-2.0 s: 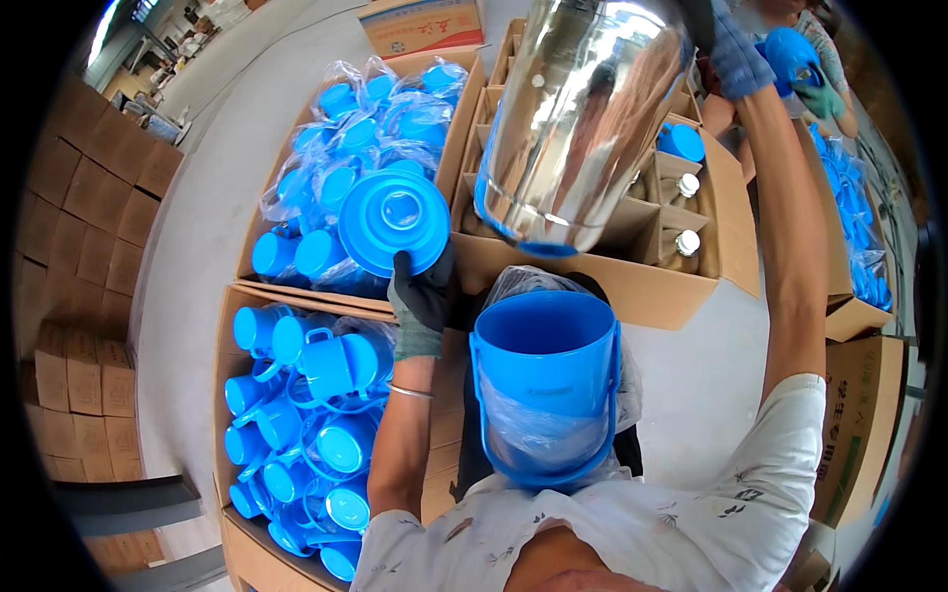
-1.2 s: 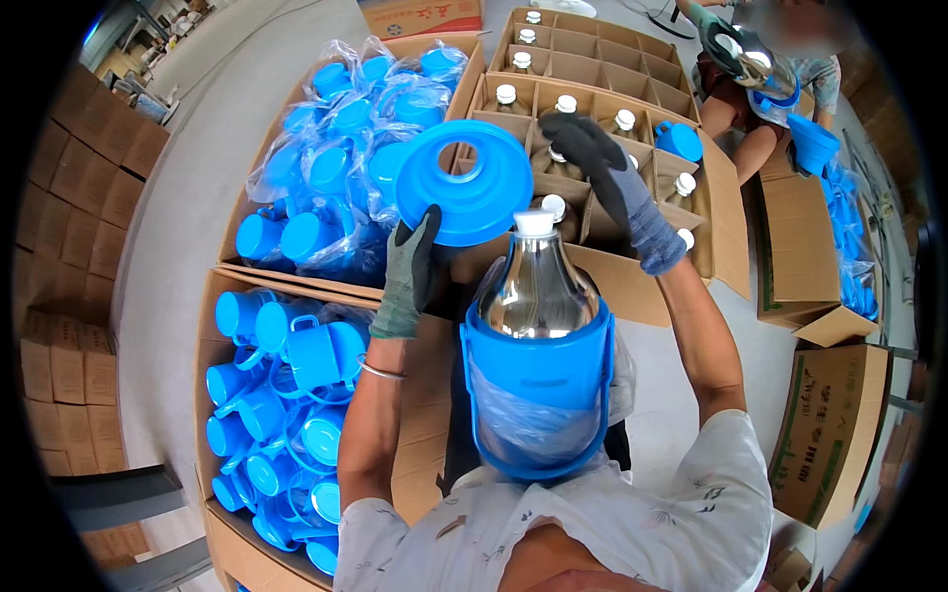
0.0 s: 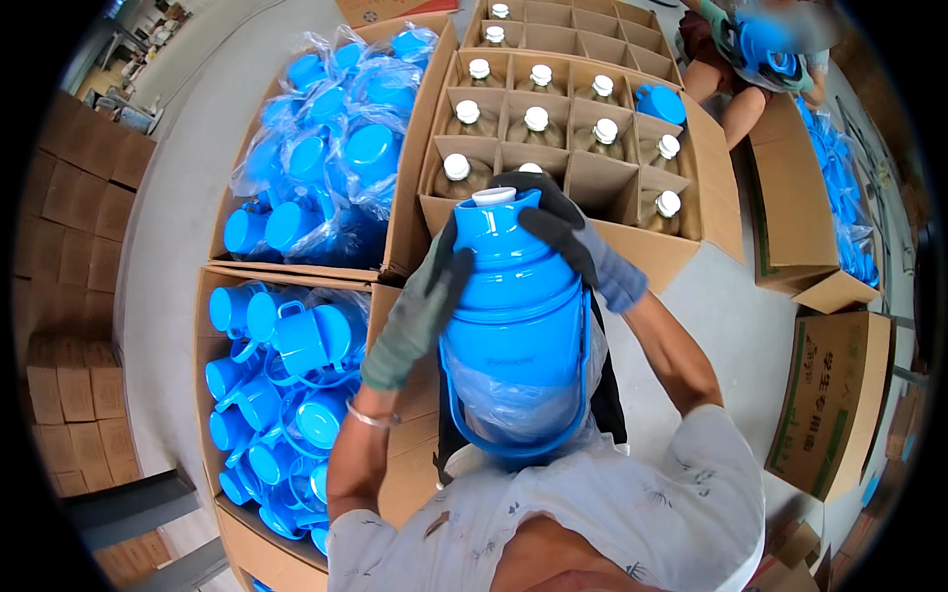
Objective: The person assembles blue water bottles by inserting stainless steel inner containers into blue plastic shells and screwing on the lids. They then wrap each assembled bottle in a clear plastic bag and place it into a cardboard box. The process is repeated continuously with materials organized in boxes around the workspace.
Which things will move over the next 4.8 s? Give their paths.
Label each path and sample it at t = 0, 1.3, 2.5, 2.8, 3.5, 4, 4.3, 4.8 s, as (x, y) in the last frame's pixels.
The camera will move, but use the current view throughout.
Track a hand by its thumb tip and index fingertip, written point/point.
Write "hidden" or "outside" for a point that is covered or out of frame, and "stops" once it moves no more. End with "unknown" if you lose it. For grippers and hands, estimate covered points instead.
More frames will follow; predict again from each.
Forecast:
blue plastic flask shell: (515, 363) (563, 386) (586, 369) (577, 373) (567, 384) (522, 347) (542, 315) (557, 331)
blue funnel-shaped flask top: (508, 249) (614, 277) (632, 268) (633, 277) (574, 316) hidden hidden hidden
clear plastic bag: (518, 407) (535, 399) (562, 379) (546, 383) (542, 473) (540, 357) (505, 375) (609, 298)
left hand: (474, 280)/(459, 228) (527, 390)/(546, 352) (559, 378)/(569, 337) (529, 361)/(538, 315) (609, 410)/(653, 409) (405, 289)/(393, 254) (438, 290)/(442, 274) (456, 339)/(432, 309)
right hand: (526, 219)/(505, 181) (610, 229)/(579, 181) (617, 222)/(606, 200) (630, 237)/(602, 191) (537, 295)/(519, 252) (697, 300)/(696, 266) (656, 353)/(632, 328) (700, 254)/(718, 217)

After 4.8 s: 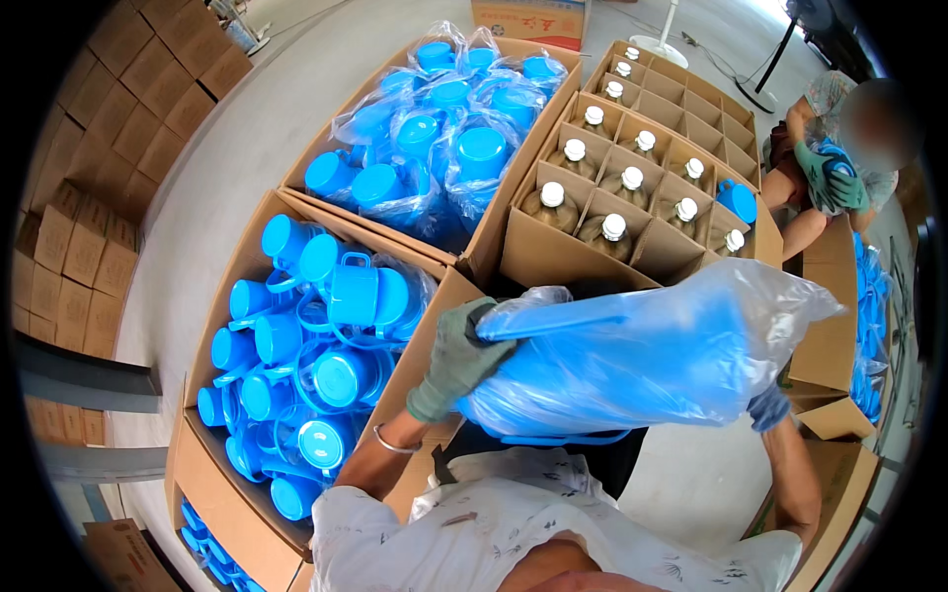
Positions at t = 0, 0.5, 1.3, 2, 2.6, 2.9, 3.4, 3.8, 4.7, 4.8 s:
blue plastic flask shell: (607, 363) (565, 185) (500, 85) (442, 226) stops
blue funnel-shaped flask top: hidden (525, 334) (602, 31) (439, 217) stops
clear plastic bag: (659, 348) (565, 137) (454, 86) hidden hidden hidden hidden hidden hidden hidden
blue plastic flask shell: (400, 207) (400, 207) (393, 203) (377, 183) hidden (887, 432) (849, 329) (606, 372) (577, 358) (576, 357)
blue funnel-shaped flask top: hidden hidden hidden hidden hidden hidden hidden (612, 301) (589, 273) (591, 274)
blue cup lid: (379, 189) (379, 189) (374, 189) (356, 157) hidden hidden hidden (647, 219) (644, 270) (640, 277)
clear plastic bag: hidden hidden (413, 207) (388, 176) (695, 130) (523, 340) (743, 461) (585, 416) (557, 413) (557, 412)
left hand: (519, 339)/(505, 306) (490, 241)/(488, 211) (433, 212)/(424, 177) (379, 146)/(372, 126) unknown
right hand: (737, 339)/(761, 311) (621, 321)/(607, 263) (646, 37)/(623, 33) (472, 200)/(477, 182) (580, 181)/(635, 73) (644, 394)/(655, 327) (766, 225)/(796, 176) (660, 314)/(664, 271) (649, 259)/(655, 256) (640, 268)/(646, 264)

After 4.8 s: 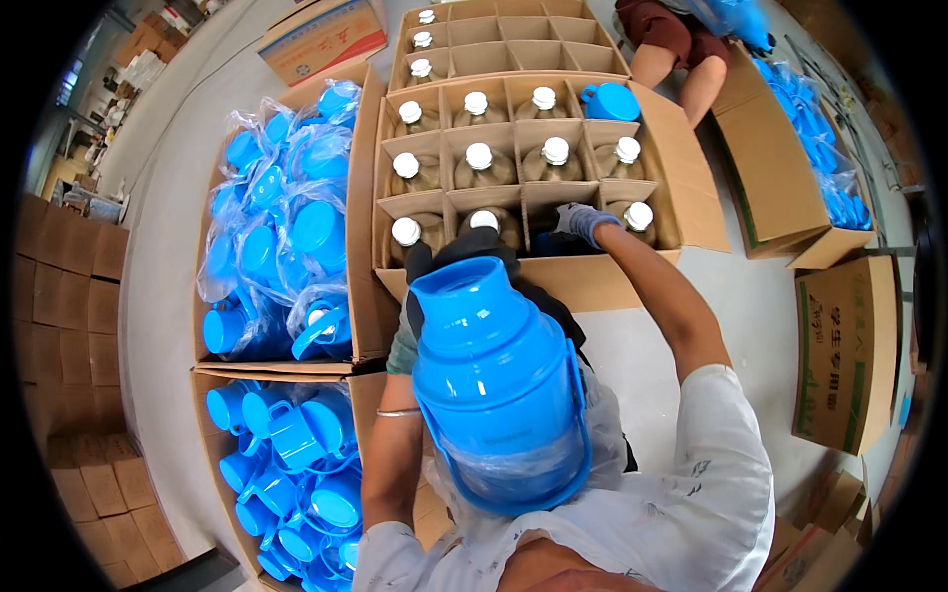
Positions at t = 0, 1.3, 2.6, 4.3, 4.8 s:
blue plastic flask shell: (501, 411) (506, 409) (522, 417) stops
blue funnel-shaped flask top: (474, 314) (478, 314) (491, 300) (387, 255) (334, 287)
blue cup lid: (551, 241) (286, 329) (311, 336) stops
shiny silver flask liner: (633, 226) (633, 226) (633, 226) (668, 150) (524, 162)
left hand: (412, 285)/(447, 268) (286, 374)/(265, 357) (437, 322)/(426, 275) (390, 292)/(409, 261) (343, 319)/(355, 289)
right hand: (547, 230)/(553, 221) (306, 290)/(275, 281) (501, 312)/(481, 248) (707, 88)/(714, 42) outside

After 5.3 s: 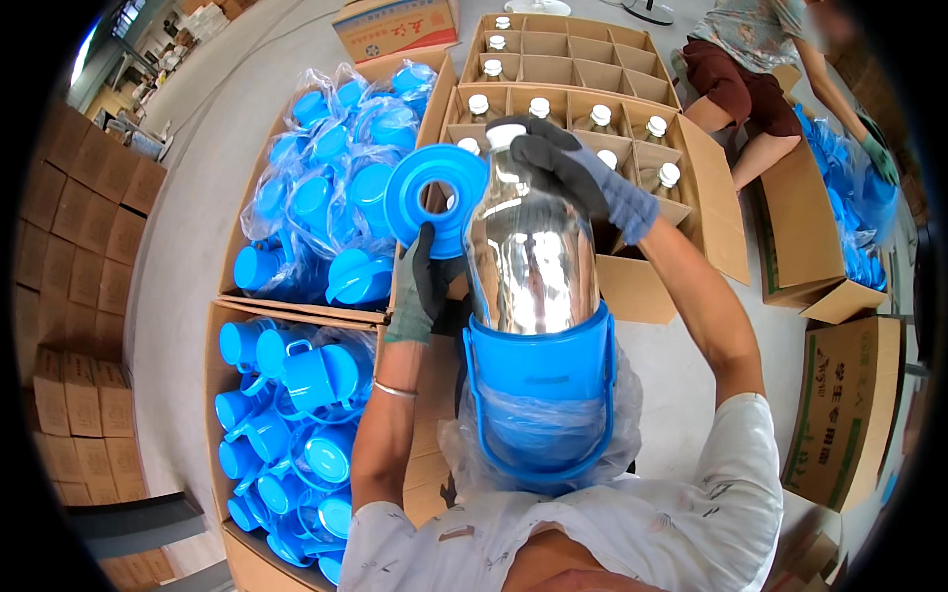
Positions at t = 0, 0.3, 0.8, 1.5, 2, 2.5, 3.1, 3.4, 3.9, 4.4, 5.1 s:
blue plastic flask shell: (541, 392) (541, 392) (542, 394) (561, 436) (578, 391) (568, 392) (596, 374) (599, 381) (587, 383) (578, 390) (580, 394)
blue funnel-shaped flask top: (438, 200) (537, 202) (538, 278) (584, 325) (599, 271) (622, 269) (622, 274) (627, 282) (631, 277) (620, 287) (595, 297)
shiny silver flask liner: (530, 244) (540, 292) hidden hidden hidden hidden hidden hidden hidden hidden hidden
clear plastic bag: (541, 437) (541, 437) (541, 437) (552, 474) (560, 448) (531, 434) (566, 441) (566, 460) (548, 438) (545, 437) (554, 447)
left hand: (427, 225)/(443, 215) (460, 230)/(472, 221) (491, 293)/(493, 253) (541, 308)/(555, 287) (562, 440)/(572, 393) (543, 409)/(558, 374) (561, 402)/(574, 355) (606, 419)/(601, 360) (556, 392)/(562, 362) (536, 371)/(541, 350) (546, 483)/(549, 388)
right hand: (531, 151)/(506, 141) (571, 183)/(551, 147) (550, 259)/(539, 220) (623, 356)/(603, 223) (595, 250)/(586, 211) (626, 252)/(596, 219) (603, 244)/(601, 226) (621, 257)/(600, 236) (617, 258)/(594, 226) (615, 272)/(595, 245) (593, 294)/(565, 243)

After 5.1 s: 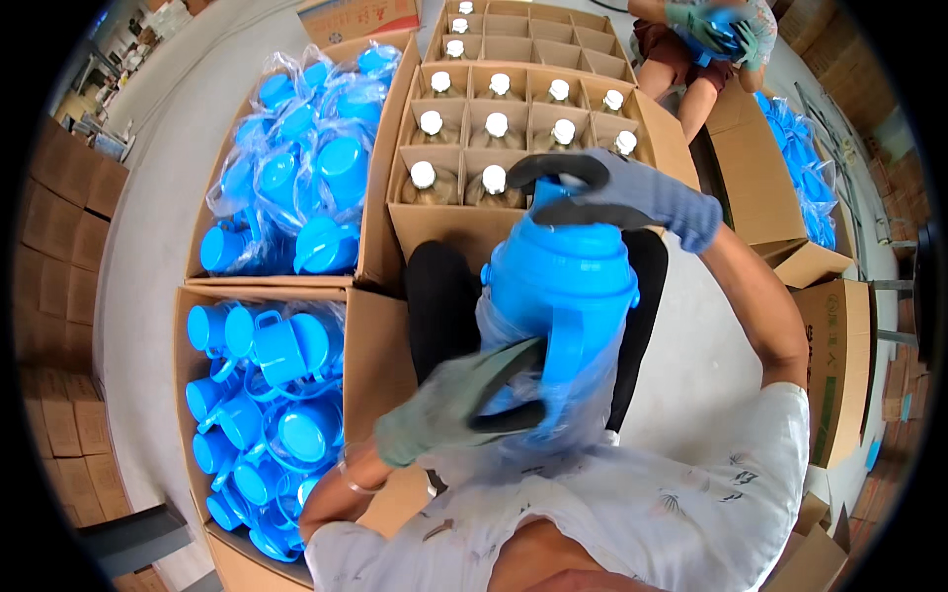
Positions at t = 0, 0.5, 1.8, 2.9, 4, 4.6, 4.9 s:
blue plastic flask shell: (555, 340) (557, 358) (502, 312) (292, 136) (255, 223) (280, 242) (280, 242)
blue funnel-shaped flask top: (563, 244) (567, 288) hidden (426, 163) (257, 182) (270, 241) (270, 241)
clear plastic bag: (533, 400) (560, 452) (520, 286) (243, 147) (246, 245) hidden hidden
blue plastic flask shell: (250, 256) (250, 256) (250, 256) (250, 256) (250, 256) (250, 256) (252, 236)
left hand: (533, 426)/(527, 320) (599, 447)/(642, 424) (436, 248)/(440, 239) (338, 207)/(342, 185) (268, 210)/(281, 180) (210, 204)/(214, 196) (230, 237)/(201, 236)
right hand: (563, 227)/(532, 183) (580, 307)/(541, 217) (639, 299)/(615, 250) (434, 184)/(435, 120) (274, 189)/(211, 183) (407, 175)/(388, 147) (495, 221)/(479, 194)

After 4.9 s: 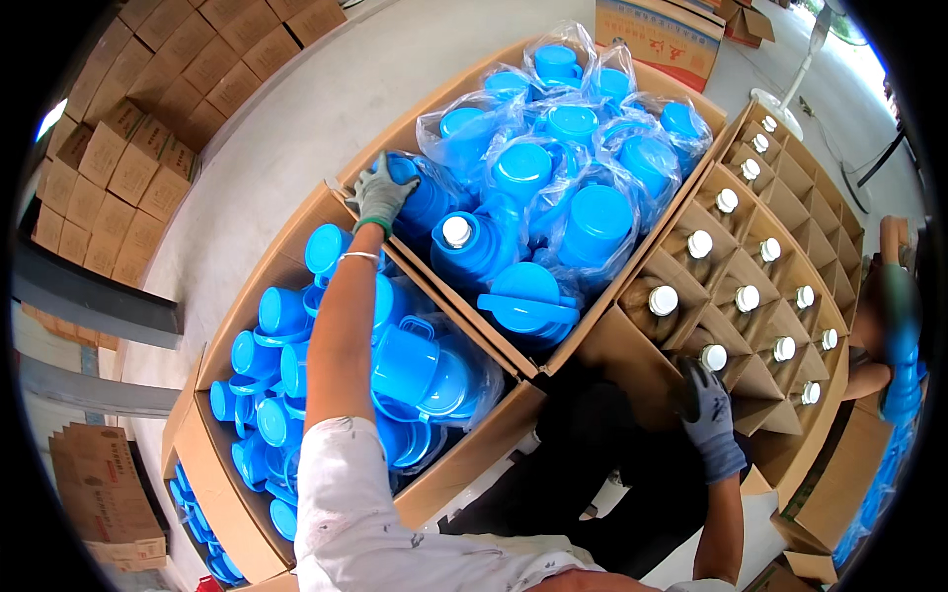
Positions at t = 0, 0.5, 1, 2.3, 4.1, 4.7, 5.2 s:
blue plastic flask shell: (425, 203) (403, 201) (368, 182) (621, 534) (629, 545) (631, 548) (635, 551)
blue cup lid: (397, 175) (378, 161) (329, 125) (724, 447) (656, 334) (441, 226) (545, 364)
clear plastic bag: (444, 200) (426, 201) (409, 174) (583, 546) (570, 533) stops
left hand: (399, 183)/(366, 157) (385, 169)/(362, 131) (339, 133)/(326, 80) (703, 375)/(719, 354) (630, 306)/(646, 270) (475, 256)/(459, 228) (700, 451)/(707, 405)
right hand: (676, 392)/(682, 357) (490, 229)/(493, 198) (481, 129)/(476, 119) (780, 510)/(781, 432) (704, 368)/(695, 291) (757, 431)/(743, 379) (751, 448)/(736, 394)

